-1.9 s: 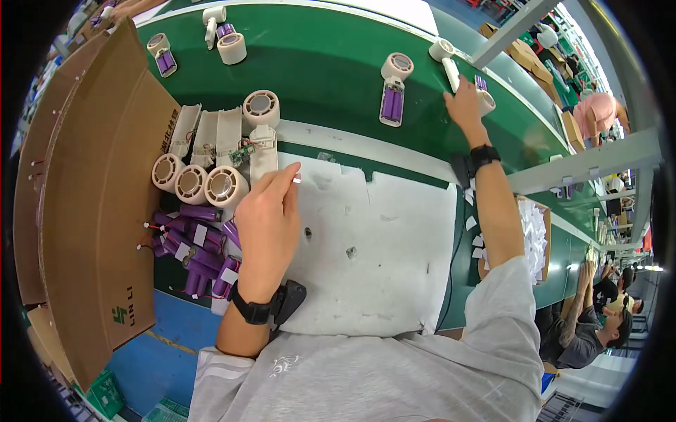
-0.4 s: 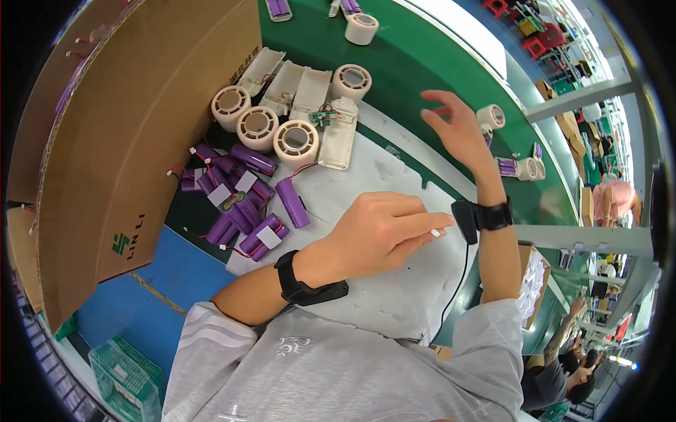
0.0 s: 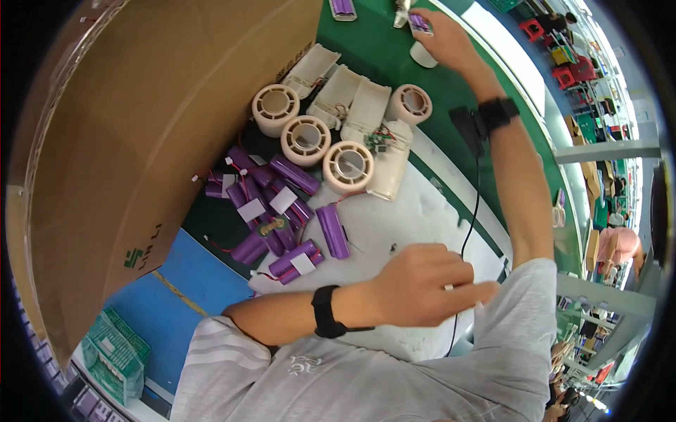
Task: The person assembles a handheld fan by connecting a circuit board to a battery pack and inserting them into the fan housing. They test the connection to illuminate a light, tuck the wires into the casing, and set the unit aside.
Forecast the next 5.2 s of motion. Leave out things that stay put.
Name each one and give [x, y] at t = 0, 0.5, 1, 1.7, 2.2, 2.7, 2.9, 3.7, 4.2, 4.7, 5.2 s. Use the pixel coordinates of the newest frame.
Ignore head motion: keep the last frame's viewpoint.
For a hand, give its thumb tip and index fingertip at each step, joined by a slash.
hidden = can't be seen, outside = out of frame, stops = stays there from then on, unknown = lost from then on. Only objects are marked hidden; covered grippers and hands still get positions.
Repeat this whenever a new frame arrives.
cream handheld fan housing: [402, 13] [441, 11] [471, 258] [473, 290] [465, 270] [458, 262] stops
purple battery pack with wires: hidden hidden [469, 253] [471, 289] [451, 292] [451, 298] [451, 301] [450, 301] [467, 302] [467, 298] [465, 294]
small green circuit board with LED: hidden hidden [459, 249] [440, 254] [444, 256] [439, 271] [433, 276] [448, 269] [436, 270] [448, 260] [444, 268]
left hand: [471, 294]/[493, 284] [472, 286]/[494, 267] [460, 277]/[477, 270] [418, 269]/[442, 239] [428, 281]/[446, 252] [433, 281]/[447, 267] [421, 281]/[442, 275] [429, 286]/[449, 281] [429, 279]/[444, 273] [443, 276]/[442, 269] [440, 280]/[454, 265]
right hand: [417, 30]/[413, 10] [467, 24]/[458, 7] [456, 289]/[468, 267] [458, 282]/[462, 275] [437, 283]/[452, 281] [437, 281]/[452, 286] [438, 283]/[451, 289] [441, 284]/[448, 286] [448, 288]/[459, 280] [447, 283]/[459, 275] [445, 283]/[450, 278]

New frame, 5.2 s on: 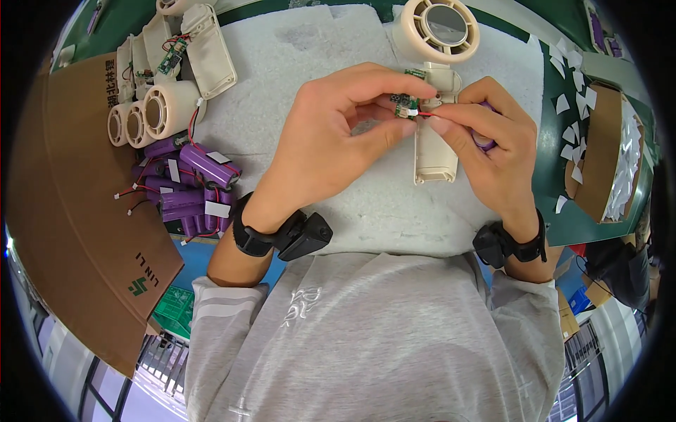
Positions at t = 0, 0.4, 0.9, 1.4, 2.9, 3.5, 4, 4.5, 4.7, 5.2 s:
purple battery pack with wires: [484, 129] [484, 134] [483, 132] [477, 147] [482, 121] [491, 135] [487, 138] [488, 134] stops
small green circuit board with LED: [408, 101] [411, 98] [417, 96] [428, 97] [444, 96] [442, 106] [440, 109] [438, 103] stops
left hand: [412, 123]/[423, 88] [399, 125]/[412, 78] [394, 118]/[408, 91] [396, 115]/[420, 83] [406, 109]/[424, 89] [426, 132]/[446, 78] [419, 130]/[447, 84] [417, 123]/[447, 80] stops
right hand: [435, 123]/[438, 111] [438, 122]/[441, 115] [441, 119]/[443, 115] [434, 121]/[437, 117] [437, 110]/[454, 90] [450, 115]/[459, 97] [446, 119]/[452, 102] [448, 111]/[455, 96] [450, 110]/[455, 94] [451, 106]/[456, 93]

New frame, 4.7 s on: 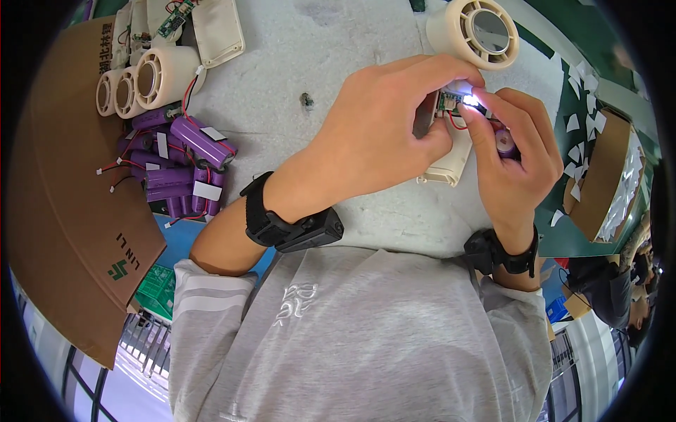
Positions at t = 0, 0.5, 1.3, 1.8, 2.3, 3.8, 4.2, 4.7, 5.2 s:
cream handheld fan housing: [459, 89] [459, 88] [460, 91] [459, 86] [446, 74] [444, 72] [441, 71] stops
purple battery pack with wires: [505, 142] [507, 140] [510, 130] [503, 166] [488, 125] [486, 119] [487, 122] [483, 120] [486, 125]
small green circuit board with LED: [458, 101] [459, 100] [470, 103] [454, 106] [441, 93] [441, 86] [439, 83] stops
white adhesive backing paper: hidden hidden hidden hidden [499, 131] [496, 120] [496, 125] [492, 120] [496, 130]
left hand: [435, 117]/[474, 79] [436, 119]/[473, 77] [441, 102]/[479, 86] [436, 112]/[474, 102] [413, 104]/[451, 87] [415, 102]/[452, 82] [408, 97]/[449, 76] stops
right hand: [469, 111]/[478, 96] [470, 107]/[480, 95] [471, 104]/[488, 97] [474, 172]/[475, 128] [507, 138]/[516, 118] [487, 139]/[493, 137] [492, 142]/[497, 135] [495, 137]/[500, 132] [496, 149]/[502, 141]

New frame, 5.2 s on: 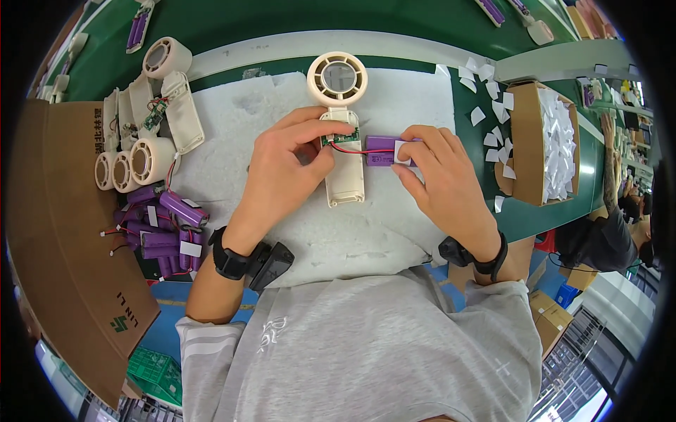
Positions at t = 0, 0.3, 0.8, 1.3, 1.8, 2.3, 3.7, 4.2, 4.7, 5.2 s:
purple battery pack with wires: [388, 151] [388, 151] [390, 151] [393, 153] [392, 191] [402, 184] [346, 180] [346, 172] stops
left hand: [323, 152]/[347, 128] [324, 152]/[348, 128] [328, 150]/[351, 127] [330, 153]/[352, 130] [324, 152]/[348, 127] [336, 157]/[355, 128] [336, 150]/[355, 126] [344, 164]/[355, 128] [345, 168]/[356, 125] [352, 167]/[360, 122]
right hand: [409, 167]/[408, 159] [405, 168]/[407, 160] [413, 161]/[416, 155] [550, 131]/[557, 116] [395, 195]/[372, 143] [427, 226]/[377, 152] [367, 206]/[358, 172] [365, 198]/[371, 176] [357, 192]/[359, 153] [360, 200]/[350, 137]

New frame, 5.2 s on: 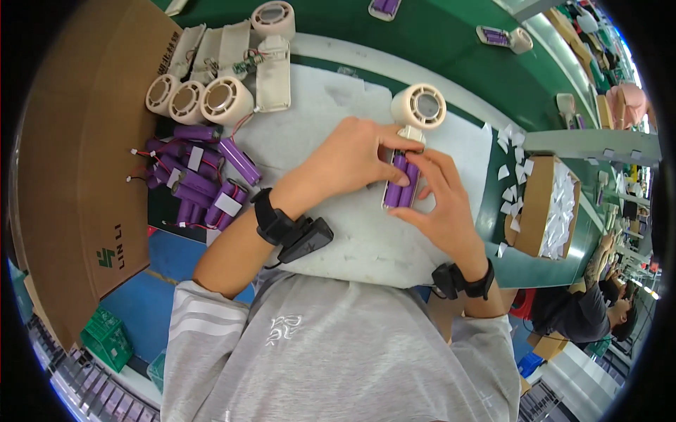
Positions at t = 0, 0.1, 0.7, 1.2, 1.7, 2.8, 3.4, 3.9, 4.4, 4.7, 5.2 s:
cream handheld fan housing: [411, 142] [412, 144] [527, 79] stops
purple battery pack with wires: [401, 180] [401, 183] [528, 88] stops
cream handheld fan housing: hidden hidden hidden outside outside [414, 62] [422, 161] [421, 150] stops
purple battery pack with wires: [240, 160] [240, 160] [240, 160] hidden hidden hidden [476, 165] [429, 201] [423, 204] [425, 202] [460, 179]
small green circuit board with LED: hidden hidden hidden hidden hidden [400, 62] [400, 114] [397, 167] [394, 171] [395, 170] [393, 163]
left hand: [402, 181]/[421, 145] [401, 180]/[419, 146] [378, 122]/[381, 92] [269, 140]/[263, 101] [252, 146]/[248, 120] [348, 204]/[358, 168] [471, 173]/[480, 161] [390, 174]/[401, 159] [369, 167]/[400, 164] [371, 178]/[396, 173] [389, 175]/[401, 167]
right hand: [396, 212]/[411, 154] [398, 213]/[408, 164] [455, 112]/[461, 58] outside/[347, 405] [296, 20]/[297, 5] [446, 99]/[446, 90] [438, 169]/[456, 149] [413, 178]/[431, 181] [410, 181]/[420, 181] [414, 186]/[422, 180] [432, 169]/[441, 158]

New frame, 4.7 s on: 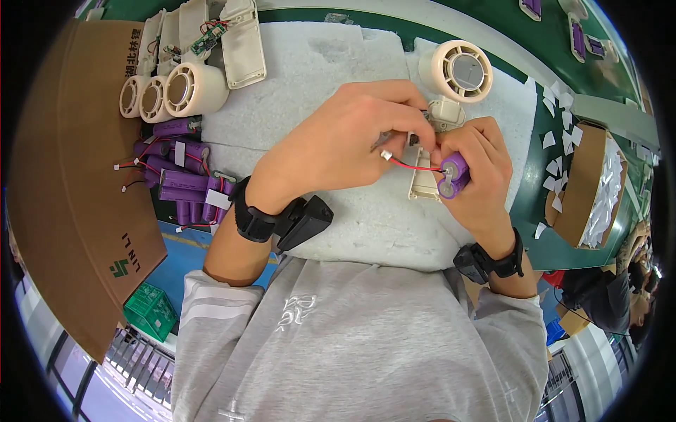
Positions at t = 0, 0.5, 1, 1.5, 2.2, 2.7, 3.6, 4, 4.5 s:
purple battery pack with wires: [453, 175] [496, 152] [493, 167] [482, 150] [475, 167] [475, 171] [475, 157] [477, 157] [483, 159]
small green circuit board with LED: [414, 139] [410, 132] [409, 128] [412, 127] [416, 124] [427, 120] [446, 126] stops
left hand: [385, 150]/[415, 145] [407, 147]/[421, 137] [422, 148]/[422, 134] [443, 143]/[425, 134] [406, 144]/[435, 116] [411, 143]/[431, 113] [415, 135]/[441, 112] [414, 134]/[437, 118] [410, 134]/[435, 120]
right hand: [440, 156]/[448, 153] [461, 137]/[472, 125] [453, 148]/[460, 138] [448, 140]/[454, 133] [441, 149]/[445, 142] [442, 150]/[446, 146] [443, 137]/[460, 111] [444, 137]/[456, 110] [448, 142]/[456, 119]

